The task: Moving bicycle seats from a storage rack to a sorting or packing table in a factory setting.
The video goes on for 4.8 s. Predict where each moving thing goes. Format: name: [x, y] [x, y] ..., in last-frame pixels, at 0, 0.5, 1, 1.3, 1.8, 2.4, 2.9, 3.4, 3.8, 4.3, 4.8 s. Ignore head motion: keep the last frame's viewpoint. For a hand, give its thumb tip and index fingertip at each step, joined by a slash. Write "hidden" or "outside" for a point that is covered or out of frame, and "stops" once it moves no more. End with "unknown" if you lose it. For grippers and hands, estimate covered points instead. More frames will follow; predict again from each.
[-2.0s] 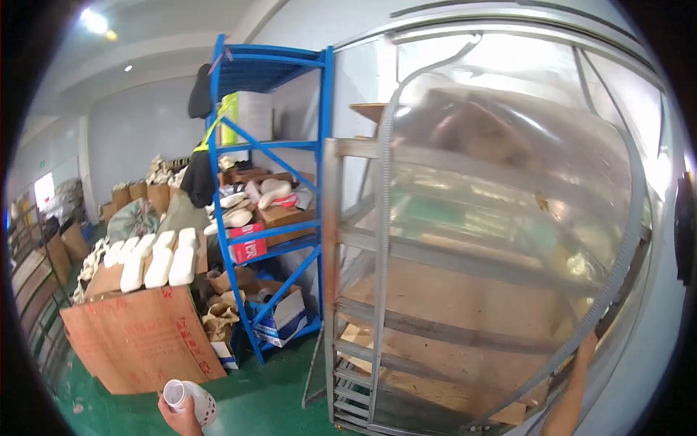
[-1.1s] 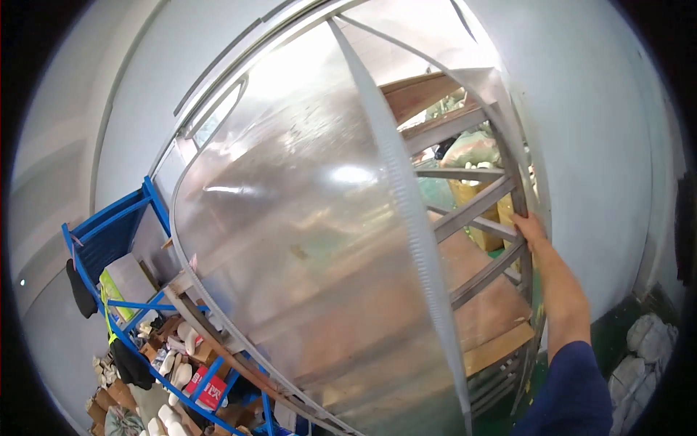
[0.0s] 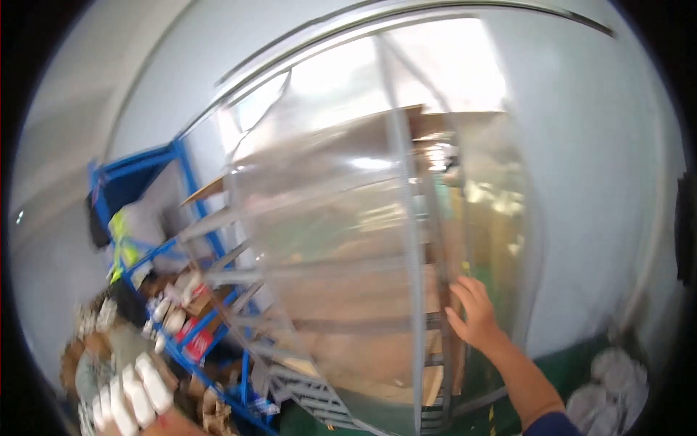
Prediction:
grey metal wheeled rack: [327, 283] [273, 362] hidden hidden hidden hidden hidden hidden hidden hidden hidden
right hand: [453, 312]/[458, 287] outside/[305, 435] outside outside unknown

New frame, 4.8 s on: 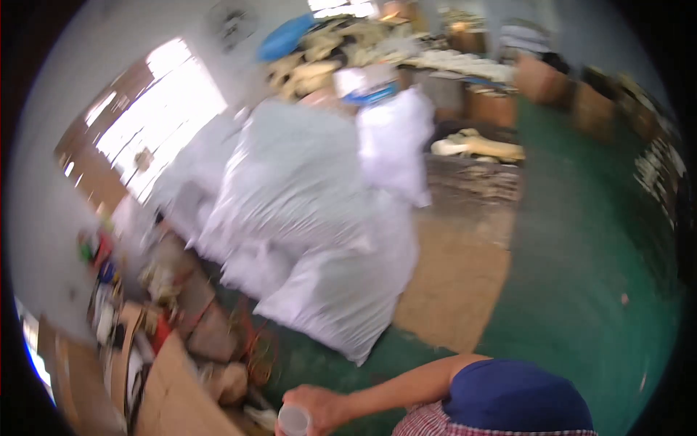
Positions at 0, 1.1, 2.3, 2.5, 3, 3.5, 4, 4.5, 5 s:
white plastic water bottle: [294, 421] [171, 254] [109, 260] [108, 261] [104, 253] [100, 252] [101, 256] [108, 265] [118, 283]
glass tea tumbler: hidden [140, 306] [108, 275] [108, 268] [109, 262] [110, 263] [109, 264] [108, 267] [109, 286]
left hand: [310, 435]/[283, 435] [152, 317]/[148, 320] [121, 281]/[115, 286] [121, 274]/[115, 279] [123, 268]/[116, 274] [124, 269]/[117, 274] [123, 269]/[116, 275] [122, 271]/[115, 278] [121, 291]/[117, 300]
right hand: [303, 435]/[289, 411] [174, 259]/[171, 246] [114, 261]/[107, 259] [114, 261]/[105, 261] [106, 256]/[103, 257] [103, 253]/[100, 255] [105, 257]/[102, 258] [113, 265]/[106, 265] [119, 284]/[116, 280]

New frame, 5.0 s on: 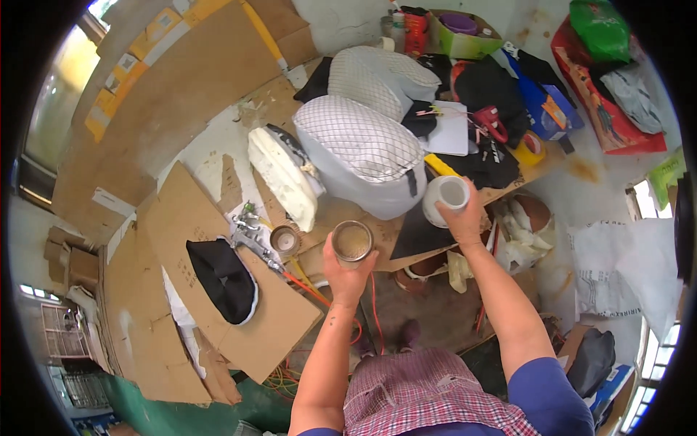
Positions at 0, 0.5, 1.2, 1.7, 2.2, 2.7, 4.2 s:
glass tea tumbler: [352, 242] [346, 236] [336, 235] [336, 235] [344, 241] [352, 240] [540, 336]
silver tumbler lid: [285, 240] [285, 240] [286, 239] [336, 264] [338, 232] [346, 231] [559, 339]
left hand: [375, 256]/[338, 233] [373, 250]/[340, 228] [301, 248]/[270, 230] [345, 308]/[303, 255] [368, 245]/[347, 224] [382, 234]/[350, 217] [531, 344]/[547, 316]
right hand: [439, 206]/[466, 178] [418, 245]/[430, 217] [310, 278]/[315, 261] [333, 275]/[340, 235] [351, 249]/[334, 228] [352, 245]/[335, 221] [532, 345]/[553, 326]

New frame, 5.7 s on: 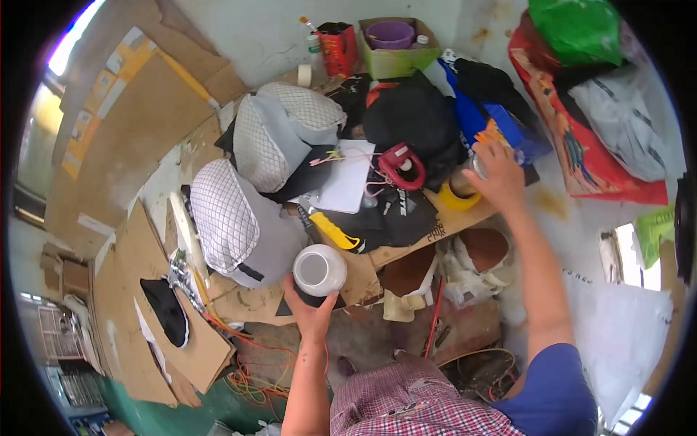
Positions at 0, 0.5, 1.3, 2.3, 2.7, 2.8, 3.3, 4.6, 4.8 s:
white plastic water bottle: [319, 270] [316, 273] [326, 276] [318, 283] [310, 295] hidden hidden [346, 250] [297, 312]
red bottle lid with handle: [401, 166] [393, 163] [302, 267] [317, 271] [296, 286] [291, 291] [296, 260] [349, 227] [286, 302]
left hand: [333, 294]/[289, 277] [345, 294]/[292, 277] [345, 280]/[304, 262] [338, 275]/[299, 256] [347, 289]/[308, 266] [337, 291]/[300, 272] [306, 278]/[291, 268] [336, 311]/[288, 294] [278, 393]/[257, 384]
right hand: [470, 176]/[476, 149] [403, 198]/[401, 177] [295, 256]/[293, 249] [330, 259]/[311, 238] [326, 287]/[297, 267] [319, 288]/[290, 275] [284, 283]/[287, 254] [354, 255]/[321, 230] [328, 257]/[300, 227]

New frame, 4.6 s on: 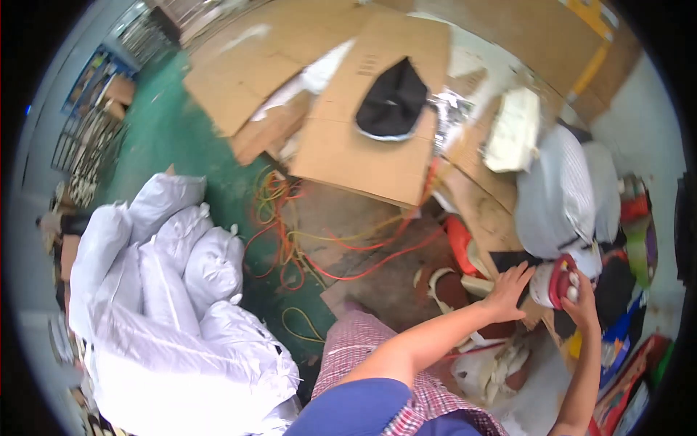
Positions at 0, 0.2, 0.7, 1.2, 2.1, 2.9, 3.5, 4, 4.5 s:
left hand: [521, 307]/[529, 264] [388, 280]/[382, 249] [236, 287]/[226, 281] [179, 266]/[180, 266] [136, 181]/[135, 185] [147, 144]/[146, 147] [145, 109]/[145, 111] [138, 107]/[139, 107] [137, 89]/[138, 89]
right hand: [565, 302]/[576, 271] [581, 295]/[597, 269] [347, 268]/[348, 261] [249, 187]/[252, 186] [232, 119]/[237, 121] [193, 80]/[194, 81] [167, 76]/[168, 77] [171, 64]/[170, 65] [158, 61]/[159, 61]

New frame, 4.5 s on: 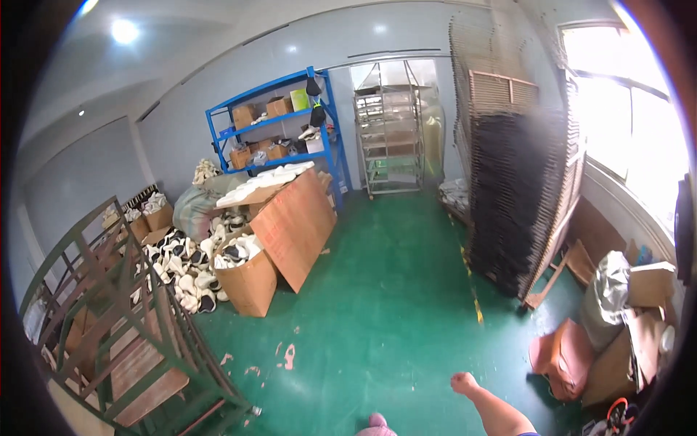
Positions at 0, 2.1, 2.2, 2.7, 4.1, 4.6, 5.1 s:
clear plastic door curtain: [386, 114] [367, 107] [371, 104] [387, 95] [419, 93] [425, 105] [427, 104]
thin brown plywood board: hidden [368, 95] [368, 95] [376, 93] [388, 89] [380, 86] [410, 92]
left hand: outside [352, 111]/[351, 108] [358, 106]/[356, 102] [374, 92]/[373, 88] [373, 90]/[374, 88] [364, 89]/[364, 86] [415, 86]/[413, 84]
right hand: [452, 388]/[452, 388] [370, 121]/[369, 120] [370, 117]/[370, 116] [392, 107]/[394, 106] [418, 94]/[418, 95] [421, 93]/[419, 92] [422, 91]/[422, 92]

